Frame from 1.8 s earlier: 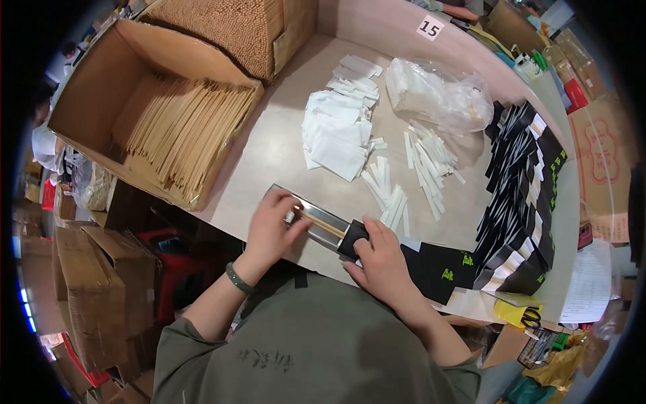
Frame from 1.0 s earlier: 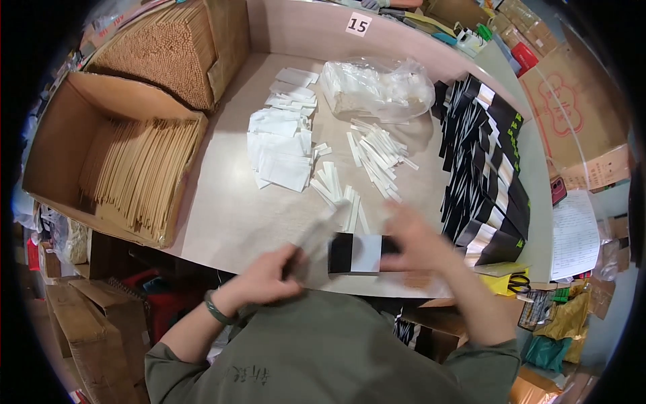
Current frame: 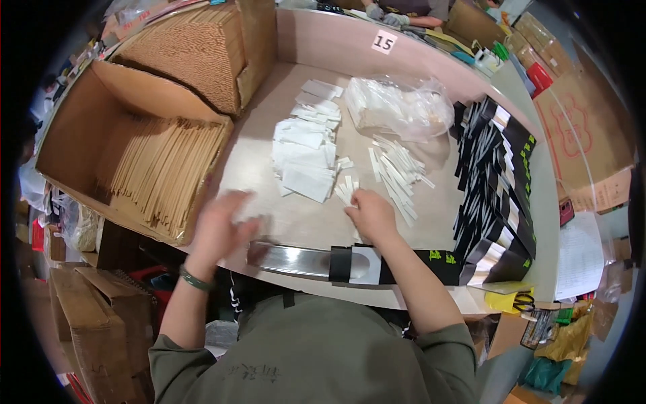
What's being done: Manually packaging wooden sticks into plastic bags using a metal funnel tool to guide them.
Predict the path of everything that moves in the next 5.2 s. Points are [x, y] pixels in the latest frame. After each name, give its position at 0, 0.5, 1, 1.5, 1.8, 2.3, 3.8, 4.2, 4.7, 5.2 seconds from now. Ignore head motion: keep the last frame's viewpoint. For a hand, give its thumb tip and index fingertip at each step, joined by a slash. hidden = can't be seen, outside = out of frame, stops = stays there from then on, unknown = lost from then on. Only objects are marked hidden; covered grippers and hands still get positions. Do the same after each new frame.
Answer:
metal funnel tool: [301, 261] [301, 261] [301, 261] [301, 261] [301, 261] [301, 261] [308, 261] [296, 266] [286, 252] [286, 252]
black paper sleeve: [408, 266] [408, 266] [408, 266] [408, 266] [394, 268] [395, 271] hidden hidden hidden hidden
pair of wooden chopsticks: hidden hidden [143, 150] [284, 204] [295, 261] hidden hidden hidden hidden hidden
left hand: [250, 225]/[246, 199] [179, 198]/[176, 192] [170, 201]/[169, 195] [240, 228]/[243, 227] [267, 258]/[262, 257] [322, 277]/[316, 238] [305, 275]/[309, 242] [302, 280]/[301, 244] [179, 201]/[174, 195] [173, 198]/[171, 194]
right hand: [348, 210]/[353, 210] [351, 219]/[353, 219] [328, 195]/[332, 195] [306, 267]/[313, 261] [332, 287]/[341, 272] [331, 278]/[333, 260] [347, 198]/[357, 196] [364, 229]/[366, 208] [343, 189]/[342, 183] [318, 241]/[321, 240]

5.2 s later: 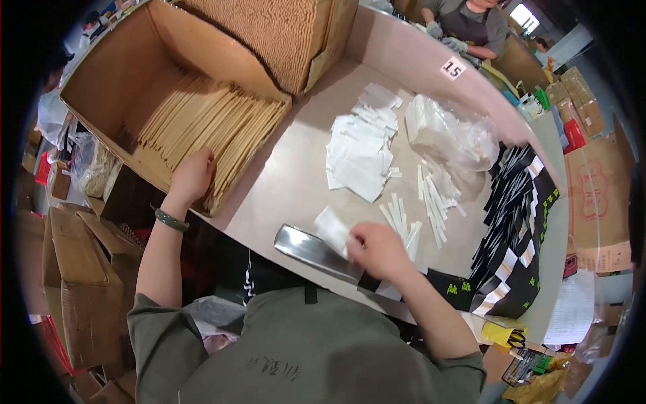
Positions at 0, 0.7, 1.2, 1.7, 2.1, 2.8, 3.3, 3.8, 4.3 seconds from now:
metal funnel tool: [321, 257] [321, 257] [321, 257] [356, 220] [382, 270] [325, 258] stops
black paper sleeve: [396, 290] [424, 289] [431, 291] [532, 283] hidden hidden hidden hidden hidden
black paper sleeve: hidden hidden hidden [431, 288] [442, 288] [415, 282] stops
pair of wooden chopsticks: hidden hidden hidden hidden hidden hidden hidden [239, 119] [348, 255]
white folded napkin: [333, 230] [338, 258] hidden hidden hidden hidden hidden hidden hidden
white folded napkin: hidden hidden hidden hidden hidden hidden [361, 187] [320, 253] hidden
left hand: [210, 164]/[208, 159] [271, 236]/[273, 235] [357, 274]/[365, 248] [327, 258]/[319, 238] [347, 290]/[351, 270] [298, 227]/[304, 192] [222, 168]/[219, 164] [221, 166]/[222, 163] [337, 251]/[338, 241]
right hand: [354, 244]/[357, 244] [362, 292]/[377, 283] [363, 282]/[369, 265] [471, 237]/[481, 225] [378, 287]/[389, 271] [391, 227]/[398, 227] [367, 201]/[371, 202] [335, 263]/[341, 262] [354, 285]/[368, 272]

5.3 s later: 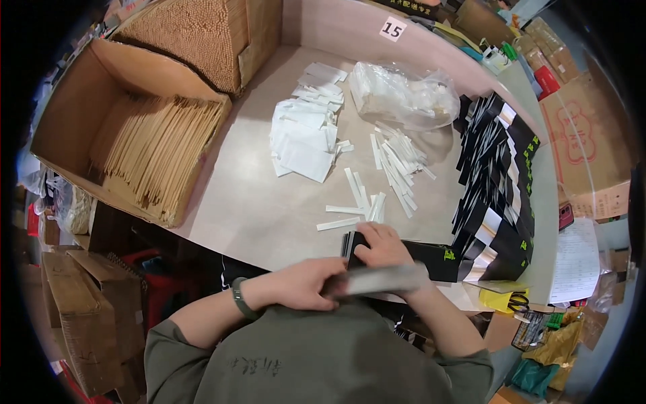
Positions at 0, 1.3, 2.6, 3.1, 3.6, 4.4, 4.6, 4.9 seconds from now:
metal funnel tool: [376, 280] [282, 249] [282, 249] [282, 249] [304, 213] [309, 257] [305, 252] [288, 245]
black paper sleeve: [412, 256] [362, 264] [362, 264] [393, 265] [517, 227] hidden hidden hidden
black paper sleeve: hidden hidden hidden hidden [404, 258] [407, 258] [386, 256] [386, 256]
pair of wooden chopsticks: hidden hidden [285, 208] [306, 233] hidden hidden hidden hidden
left hand: [331, 302]/[340, 276] [189, 172]/[186, 174] [236, 225]/[239, 230] [305, 239]/[300, 226] [281, 248]/[270, 229] [280, 268]/[291, 235] [292, 267]/[304, 229] [174, 169]/[169, 158]
right hand: [353, 269]/[364, 256] [336, 178]/[337, 176] [311, 250]/[316, 244] [330, 268]/[340, 250] [440, 210]/[448, 208] [343, 248]/[353, 253] [328, 225]/[338, 228] [360, 203]/[367, 201]

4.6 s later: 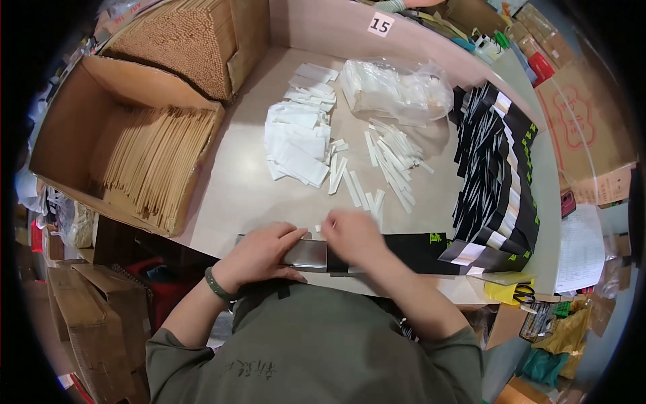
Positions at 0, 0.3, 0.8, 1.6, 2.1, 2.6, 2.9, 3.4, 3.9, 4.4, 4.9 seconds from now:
metal funnel tool: [305, 254] [287, 248] [287, 248] [287, 248] [287, 248] [268, 186] [376, 279] [304, 235] [330, 246] hidden hidden
black paper sleeve: [396, 252] [396, 252] [396, 252] [396, 252] [389, 260] [492, 184] hidden hidden hidden hidden hidden
black paper sleeve: hidden hidden hidden hidden hidden [411, 254] [418, 247] [401, 249] [425, 264] stops
pair of wooden chopsticks: hidden hidden hidden [273, 218] [302, 235] hidden hidden hidden hidden hidden hidden
white folded napkin: hidden hidden [311, 165] [287, 247] hidden hidden hidden hidden hidden hidden hidden
left hand: [293, 269]/[304, 231] [173, 178]/[167, 168] [173, 183]/[172, 183] [230, 232]/[232, 233] [291, 243]/[288, 231] [264, 220]/[254, 203] [334, 297]/[339, 272] [279, 256]/[284, 223] [326, 267]/[349, 217] [354, 259]/[389, 212] [503, 167]/[498, 130]
right hand: [328, 225]/[338, 228] [359, 202]/[366, 199] [326, 173]/[327, 171] [308, 263]/[316, 255] [326, 270]/[330, 250] [418, 181]/[425, 168] [367, 267]/[368, 246] [335, 249]/[339, 248] [374, 234]/[389, 228] [485, 219]/[490, 239] [494, 235]/[485, 249]

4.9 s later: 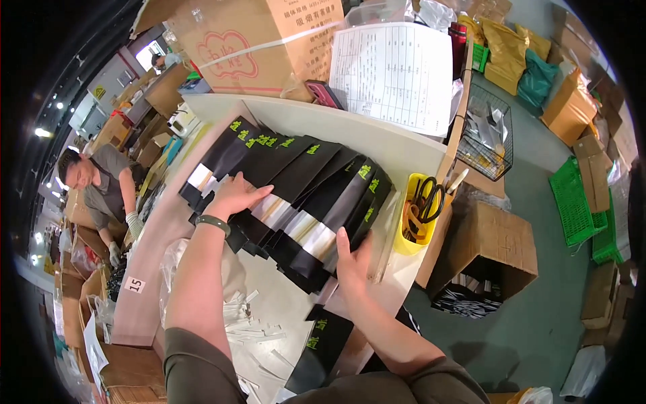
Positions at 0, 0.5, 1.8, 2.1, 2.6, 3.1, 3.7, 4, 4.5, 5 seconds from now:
bundle of filled black sleeves: [318, 207] [315, 212] [282, 214] [269, 189] [494, 334] [480, 304] [464, 291] [471, 299] [474, 291] [474, 293]
left hand: [270, 191]/[238, 177] [281, 185]/[264, 186] [236, 211]/[253, 210] [194, 175]/[230, 171] [484, 329]/[481, 323] [464, 279]/[462, 288] [443, 288]/[447, 267] [448, 301]/[446, 286] [453, 341]/[454, 322] [321, 337]/[319, 325]
right hand: [340, 229]/[364, 225] [360, 215]/[366, 214] [292, 215]/[328, 202] [283, 184]/[339, 135] [511, 330]/[520, 320] [487, 283]/[483, 280] [466, 278]/[473, 268] [459, 271]/[470, 266] [462, 270]/[465, 264] [428, 316]/[428, 315]

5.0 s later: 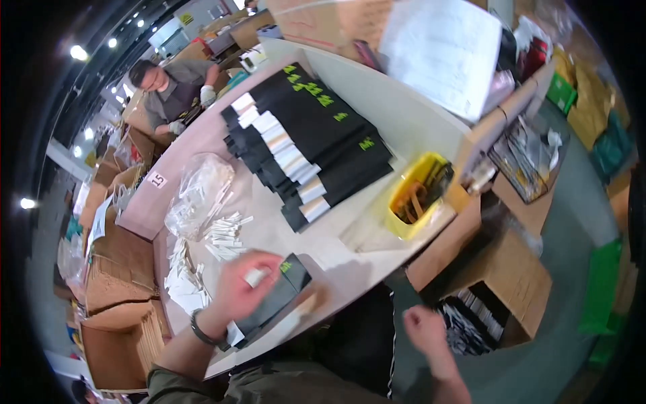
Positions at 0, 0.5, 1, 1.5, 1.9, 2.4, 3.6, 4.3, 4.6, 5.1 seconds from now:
bundle of filled black sleeves: [308, 149] [306, 149] [321, 166] [322, 167] [322, 166] [285, 152] [477, 328] [478, 324] [470, 317] hidden
left hand: [278, 274]/[282, 263] [282, 126]/[265, 106] [305, 133]/[292, 128] [308, 141]/[304, 145] [284, 139]/[302, 154] [248, 167]/[266, 161] [434, 289]/[431, 299] [430, 299]/[425, 291] [427, 302]/[426, 292] [256, 348]/[250, 337]
right hand: [406, 320]/[407, 319] [342, 205]/[369, 200] [356, 185]/[390, 187] [355, 181]/[394, 190] [338, 178]/[377, 184] [287, 167]/[352, 159] [487, 316]/[503, 320] [460, 296]/[476, 290] [486, 310]/[499, 314] [432, 307]/[434, 305]

